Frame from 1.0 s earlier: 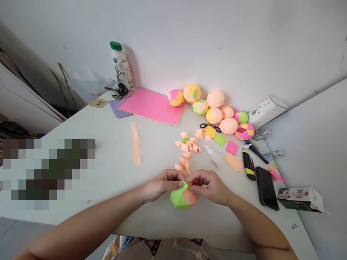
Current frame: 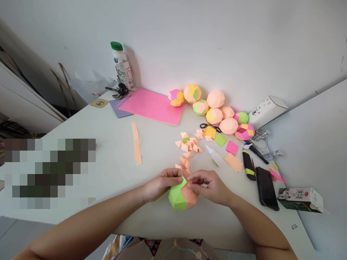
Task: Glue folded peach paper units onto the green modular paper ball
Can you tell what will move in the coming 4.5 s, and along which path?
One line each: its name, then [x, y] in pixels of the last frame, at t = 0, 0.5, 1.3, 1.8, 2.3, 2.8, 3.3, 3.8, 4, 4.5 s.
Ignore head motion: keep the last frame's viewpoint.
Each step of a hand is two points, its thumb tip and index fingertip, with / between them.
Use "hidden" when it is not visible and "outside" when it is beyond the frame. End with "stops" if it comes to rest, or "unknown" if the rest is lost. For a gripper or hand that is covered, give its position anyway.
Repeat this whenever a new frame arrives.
green and peach modular paper ball: [183, 195] [181, 197] [183, 198] [182, 197] [182, 175] [183, 177] [184, 181] [189, 195] [189, 194] [189, 189]
left hand: [183, 179]/[181, 183] [186, 180]/[182, 184] [188, 186]/[181, 190] [188, 187]/[180, 190] [177, 160]/[185, 164] [180, 164]/[188, 166] [180, 164]/[189, 171] [191, 191]/[185, 187] [190, 190]/[181, 189] [188, 181]/[185, 187]
right hand: [190, 186]/[186, 183] [190, 189]/[189, 187] [188, 189]/[186, 183] [190, 180]/[187, 179] [194, 170]/[191, 175] [194, 169]/[191, 173] [195, 174]/[197, 177] [189, 184]/[194, 183] [190, 178]/[194, 182] [191, 178]/[192, 179]

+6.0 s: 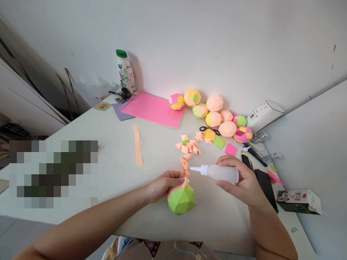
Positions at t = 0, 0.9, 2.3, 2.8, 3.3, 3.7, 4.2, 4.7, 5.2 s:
small white glue bottle: [219, 173] [210, 185] [209, 190] [210, 191] [207, 191] stops
left hand: [187, 179]/[182, 186] [188, 184]/[185, 190] [188, 185]/[183, 191] [189, 185]/[185, 191] [188, 185]/[184, 190] [187, 186]/[185, 189] stops
right hand: [218, 182]/[220, 167] [208, 199]/[208, 178] [203, 202]/[203, 180] [205, 204]/[204, 181] [200, 206]/[199, 182] stops

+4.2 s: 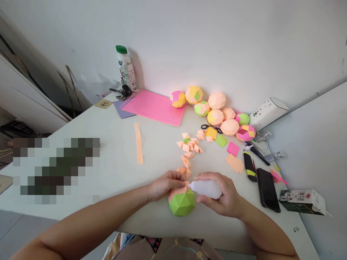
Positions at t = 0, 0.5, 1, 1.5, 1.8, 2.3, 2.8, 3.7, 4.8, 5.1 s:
small white glue bottle: [206, 188] [206, 190] [206, 189] [207, 190] [206, 190] [208, 181] [209, 173] [211, 171] [211, 176] [210, 178]
right hand: [198, 201]/[199, 179] [198, 203]/[199, 179] [199, 203]/[200, 180] [199, 202]/[201, 182] [198, 202]/[200, 182] [202, 187]/[204, 175] [207, 173]/[208, 166] [210, 170]/[211, 163] [207, 181]/[210, 168] [205, 183]/[208, 170]

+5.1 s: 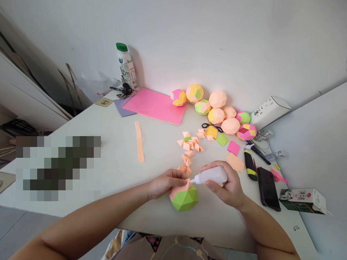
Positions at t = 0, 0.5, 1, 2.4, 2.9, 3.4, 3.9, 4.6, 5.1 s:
green and peach modular paper ball: [184, 196] [183, 196] [184, 196] [184, 196] [185, 196] [185, 192] [187, 191] stops
small white glue bottle: [211, 176] [209, 181] [212, 176] [219, 149] [214, 152] [222, 157] stops
left hand: [190, 182]/[188, 186] [189, 182]/[186, 186] [189, 183]/[187, 187] [189, 183]/[185, 187] [188, 184]/[185, 186] [186, 180]/[184, 185] [186, 180]/[185, 184] [185, 177]/[182, 182] [188, 179]/[185, 183]
right hand: [206, 182]/[209, 168] [204, 190]/[206, 173] [206, 182]/[210, 167] [220, 157]/[218, 158] [211, 160]/[211, 160] [192, 181]/[188, 181] [194, 185]/[192, 177] stops

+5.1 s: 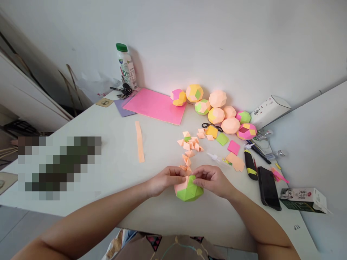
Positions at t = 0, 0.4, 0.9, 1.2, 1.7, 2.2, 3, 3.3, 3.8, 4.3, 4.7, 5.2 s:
green and peach modular paper ball: [188, 188] [188, 190] [187, 192] [187, 193] [186, 195] [186, 199] [185, 203] [185, 202] [185, 202] [185, 202] [185, 202] [184, 206]
small white glue bottle: [220, 160] [220, 160] [220, 160] [220, 160] [219, 155] [220, 177] [212, 177] [213, 176] [211, 177] [210, 177] [214, 148] [210, 150]
left hand: [188, 179]/[185, 183] [188, 183]/[187, 186] [189, 185]/[185, 186] [189, 185]/[183, 188] [188, 187]/[182, 188] [188, 191]/[181, 192] [188, 196]/[183, 195] [188, 195]/[183, 196] [189, 194]/[183, 195] [188, 194]/[183, 194] [188, 196]/[183, 195] [187, 199]/[182, 198]
right hand: [194, 182]/[191, 176] [192, 183]/[190, 178] [192, 182]/[189, 178] [213, 167]/[212, 154] [226, 161]/[221, 154] [217, 184]/[217, 167] [210, 186]/[209, 167] [212, 182]/[212, 165] [210, 184]/[209, 166] [209, 182]/[208, 166] [214, 155]/[220, 161] [204, 159]/[207, 162]

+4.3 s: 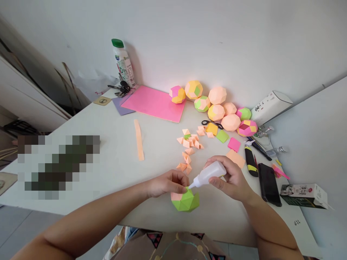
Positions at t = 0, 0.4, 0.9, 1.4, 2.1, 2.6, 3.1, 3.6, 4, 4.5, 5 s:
green and peach modular paper ball: [185, 199] [185, 200] [185, 203] [185, 201] [188, 186] [187, 179] [189, 184] [191, 187] [191, 189] stops
small white glue bottle: [209, 175] [214, 146] [210, 147] [217, 152] stops
folded peach paper unit: [188, 169] [188, 169] [188, 169] [188, 169] [193, 165] [194, 165] [192, 170] [195, 174] [195, 177] [195, 179] [196, 180]
left hand: [188, 192]/[183, 192] [188, 193]/[183, 193] [187, 196]/[182, 196] [187, 195]/[182, 194] [186, 180]/[180, 182] [185, 173]/[179, 178] [187, 181]/[182, 183] [189, 186]/[183, 186] stops
right hand: [209, 179]/[208, 164] [215, 152]/[221, 158] [204, 157]/[207, 159] [195, 168]/[192, 169] [197, 168]/[199, 175] [199, 169]/[196, 173] [194, 167]/[195, 171] [196, 170]/[198, 172] [195, 173]/[199, 175] [196, 175]/[199, 176] [196, 177]/[199, 178]

